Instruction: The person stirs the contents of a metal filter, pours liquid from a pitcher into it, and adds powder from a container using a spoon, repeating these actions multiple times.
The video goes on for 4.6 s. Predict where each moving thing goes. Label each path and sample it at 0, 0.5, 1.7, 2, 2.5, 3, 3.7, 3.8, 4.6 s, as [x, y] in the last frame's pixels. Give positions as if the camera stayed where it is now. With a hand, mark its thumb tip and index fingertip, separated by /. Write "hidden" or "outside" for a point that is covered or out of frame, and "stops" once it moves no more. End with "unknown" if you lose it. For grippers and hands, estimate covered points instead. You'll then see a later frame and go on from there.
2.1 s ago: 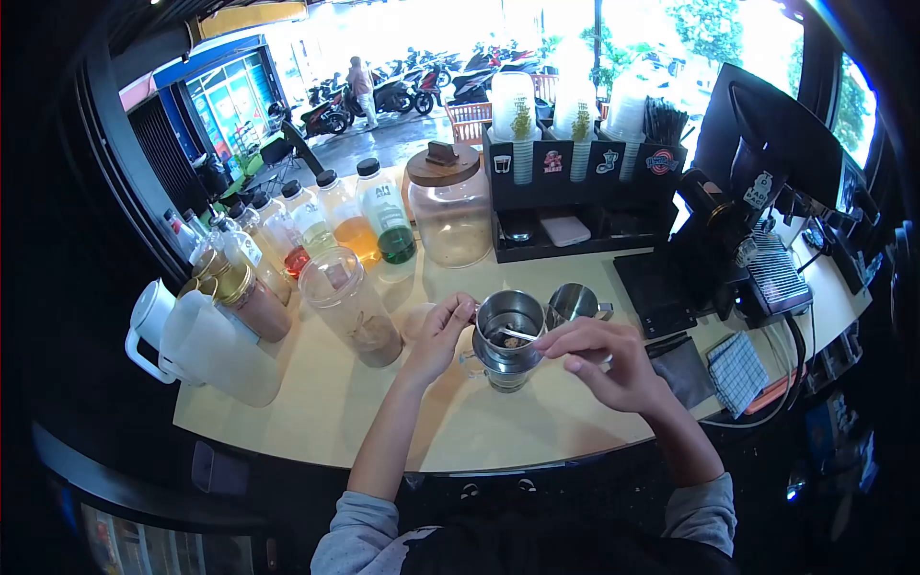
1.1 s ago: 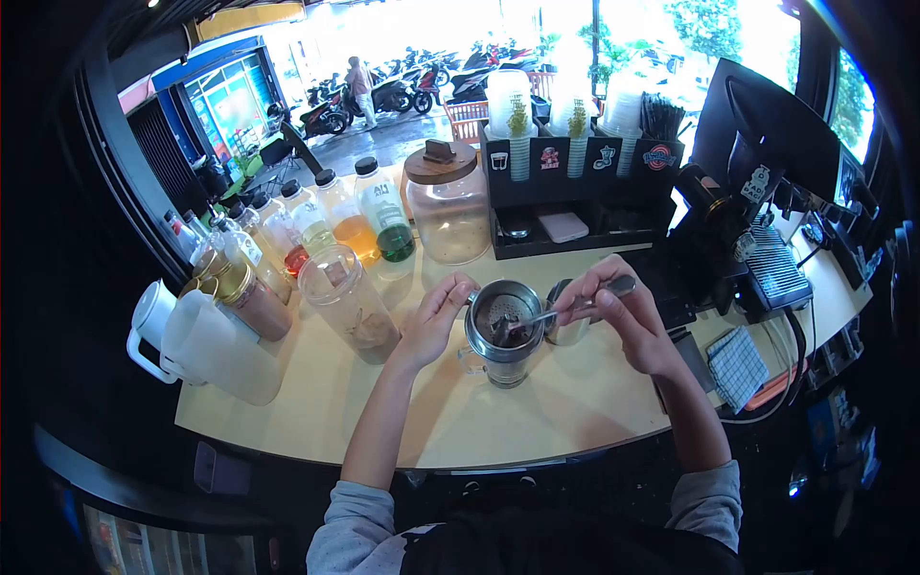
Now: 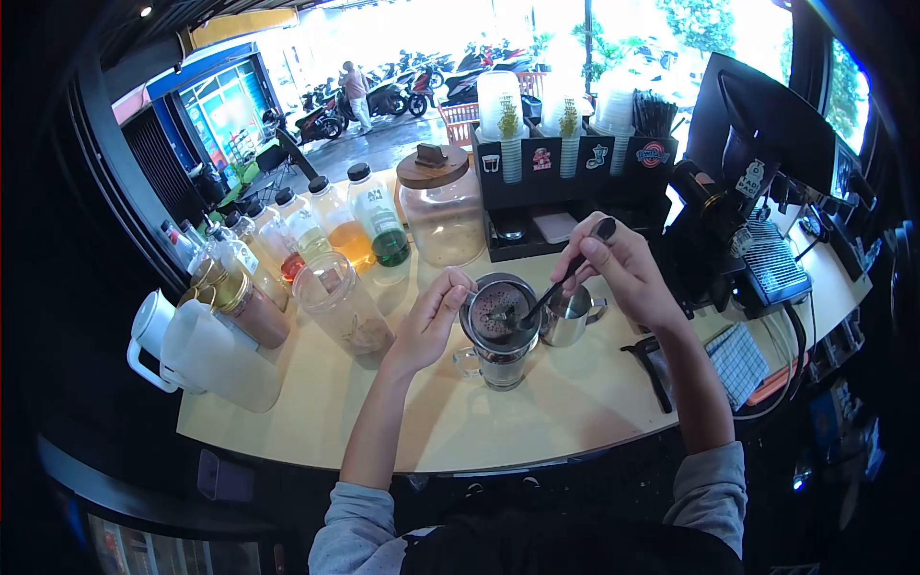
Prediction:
long metal spoon: [555, 287] [544, 290] [541, 291] [540, 294] [545, 289] [527, 289] [541, 289] [547, 289] [553, 287]
right hand: [583, 237]/[570, 251] [568, 247]/[554, 263] [563, 240]/[551, 256] [557, 254]/[545, 270] [551, 260]/[545, 273] [523, 268]/[522, 283] [550, 258]/[538, 277] [562, 244]/[550, 262] [572, 238]/[559, 257]

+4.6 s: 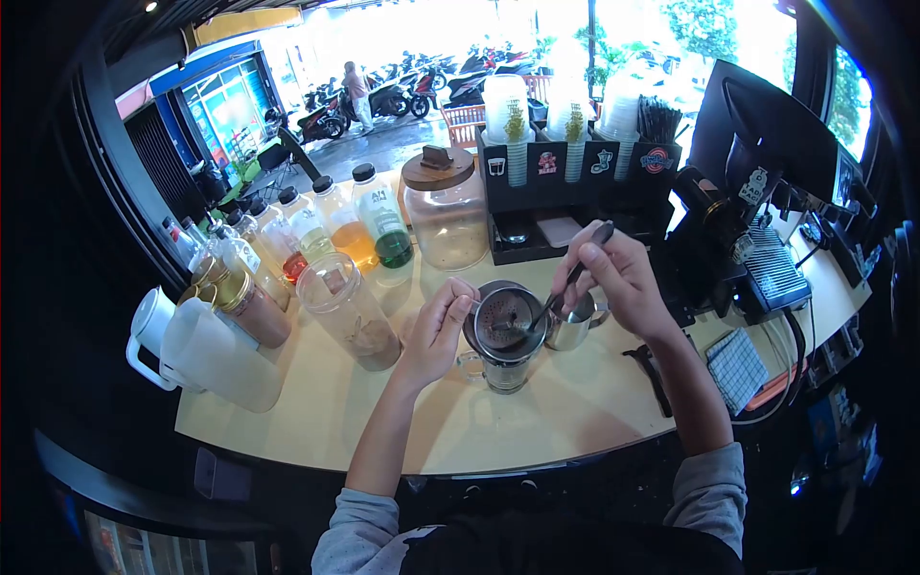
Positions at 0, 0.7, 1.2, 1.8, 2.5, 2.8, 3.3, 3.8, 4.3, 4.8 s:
long metal spoon: [561, 292] [569, 288] [542, 289] [501, 311] [478, 308] [482, 310] [466, 295] [462, 295] stops
small steel pitcher: [571, 325] [571, 325] [571, 325] [571, 325] [572, 327] [584, 309] [570, 292] [546, 292] [540, 291] [536, 286]
left hand: [469, 297]/[472, 309] [460, 300]/[474, 314] [462, 295]/[462, 288] [501, 318]/[507, 301] [481, 310]/[479, 296] [485, 309]/[484, 296] [469, 295]/[460, 287] stops
right hand: [580, 243]/[567, 262] [610, 243]/[589, 257] [565, 261]/[556, 267] [594, 291]/[590, 279] [597, 313]/[593, 326] [612, 291]/[612, 307] [594, 241]/[606, 257] [567, 252]/[588, 258] [558, 256]/[582, 261] [554, 257]/[579, 261]

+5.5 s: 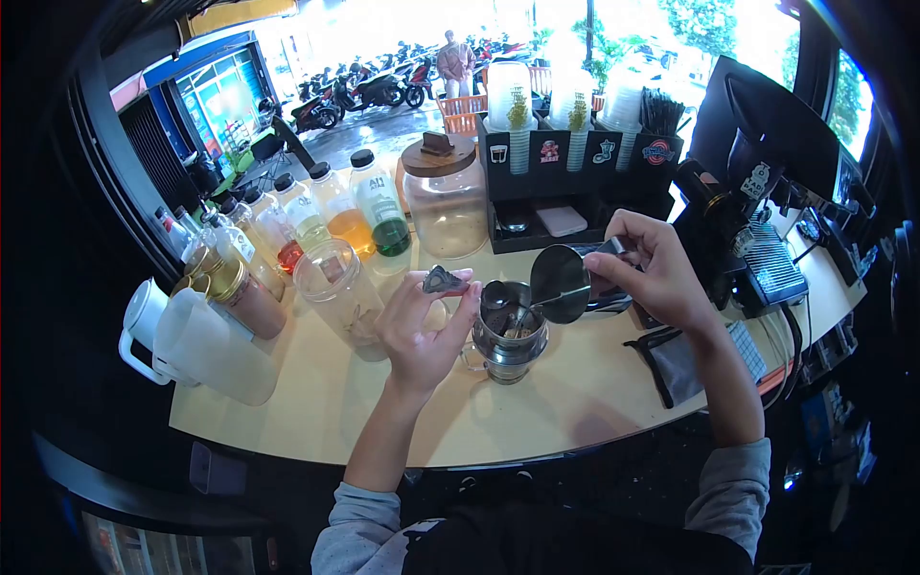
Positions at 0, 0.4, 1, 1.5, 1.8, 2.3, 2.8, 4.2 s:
long metal spoon: [469, 289] [466, 292] [482, 303] [500, 304] [507, 318] [524, 334] [528, 321] [567, 285]
small steel pitcher: [575, 283] [577, 270] [588, 272] [574, 300] stops
left hand: [472, 286]/[464, 275] [471, 289]/[462, 279] [483, 299]/[477, 288] [495, 305]/[493, 294] [506, 312]/[500, 304] [525, 321]/[521, 312] [476, 297]/[481, 303] [471, 286]/[474, 294]
right hand: [588, 259]/[612, 267] [590, 247]/[619, 254] [615, 243]/[624, 257] [599, 279]/[610, 292] [602, 291]/[607, 302] [557, 358]/[539, 336] [548, 345]/[540, 323] [613, 224]/[591, 233]

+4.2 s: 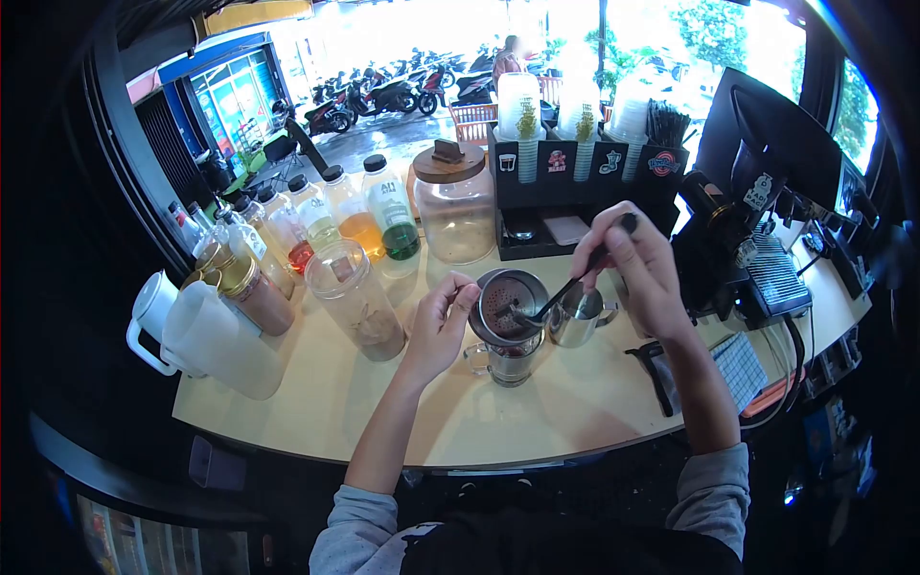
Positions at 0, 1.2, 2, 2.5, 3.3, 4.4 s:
long metal spoon: [566, 287] [634, 269] [569, 358] [552, 351] hidden hidden
metal coffee drip filter: [510, 308] [516, 322] [495, 309] [491, 296] stops
glass mug: [509, 367] [509, 367] [499, 358] [493, 346] stops
clear plastic powder container: [355, 299] [355, 299] [355, 299] [355, 299] [354, 299] [376, 323]
left hand: [476, 288]/[479, 296] [462, 300]/[477, 304] [461, 335]/[463, 331] [460, 324]/[458, 316] [391, 323]/[331, 299] [405, 337]/[338, 309]
right hand: [611, 230]/[590, 238] [703, 282]/[675, 274] [595, 373]/[590, 369] [572, 372]/[567, 362] [484, 365]/[497, 358] [394, 349]/[388, 333]

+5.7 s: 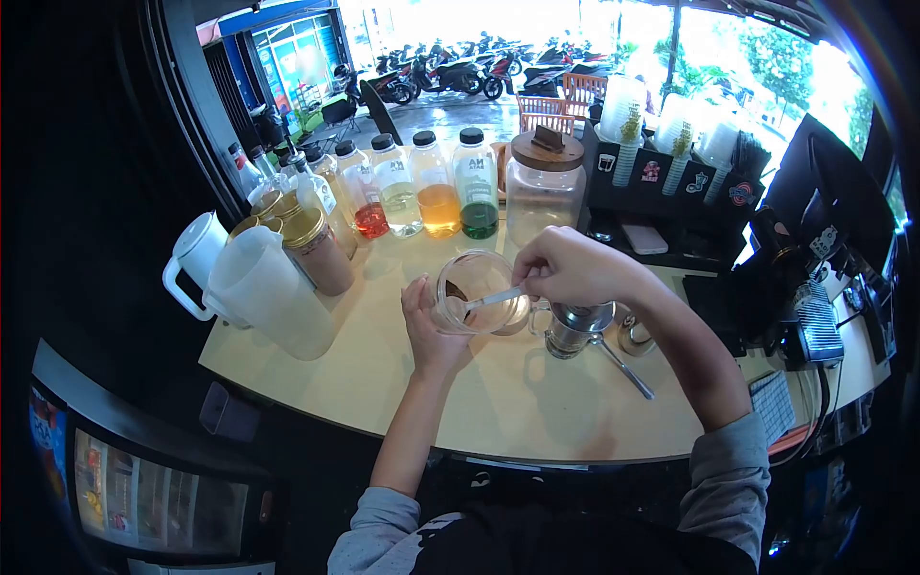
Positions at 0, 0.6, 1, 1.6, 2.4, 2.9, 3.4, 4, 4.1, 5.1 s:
small steel pitcher: [637, 336] [637, 336] [637, 336] [637, 336] [637, 336] [637, 336] [637, 336] [637, 336] [637, 336] [658, 318]
clear plastic powder container: [471, 295] [467, 290] [432, 273] [436, 269] [436, 268] [436, 268] [438, 269] stops
white plastic spoon: [490, 300] [520, 259] [618, 244] [642, 257] [638, 259] [633, 281] [535, 210] [443, 248] hidden hidden
right hand: [532, 287]/[526, 287] [580, 254]/[575, 258] [673, 245]/[668, 251] [687, 255]/[686, 255] [691, 257]/[689, 260] [685, 290]/[684, 277] [608, 200]/[603, 194] [457, 230]/[457, 222] [476, 225]/[477, 214] [682, 314]/[680, 323]

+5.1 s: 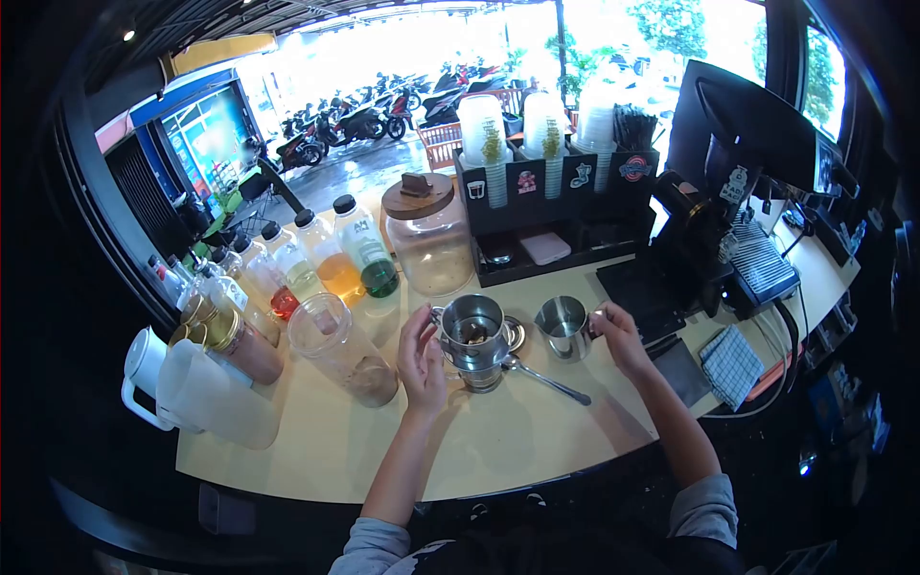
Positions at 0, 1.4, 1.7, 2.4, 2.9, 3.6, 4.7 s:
small steel pitcher: [565, 328] [521, 277] [522, 277] [519, 267] [527, 262] [512, 268] [535, 267]
left hand: [431, 338]/[425, 308] [447, 346]/[435, 312] stops
right hand: [591, 315]/[592, 324] [509, 253]/[533, 249] [509, 254]/[533, 250] [505, 245]/[526, 240] [516, 241]/[539, 236] [497, 246]/[521, 243] [531, 245]/[553, 244]

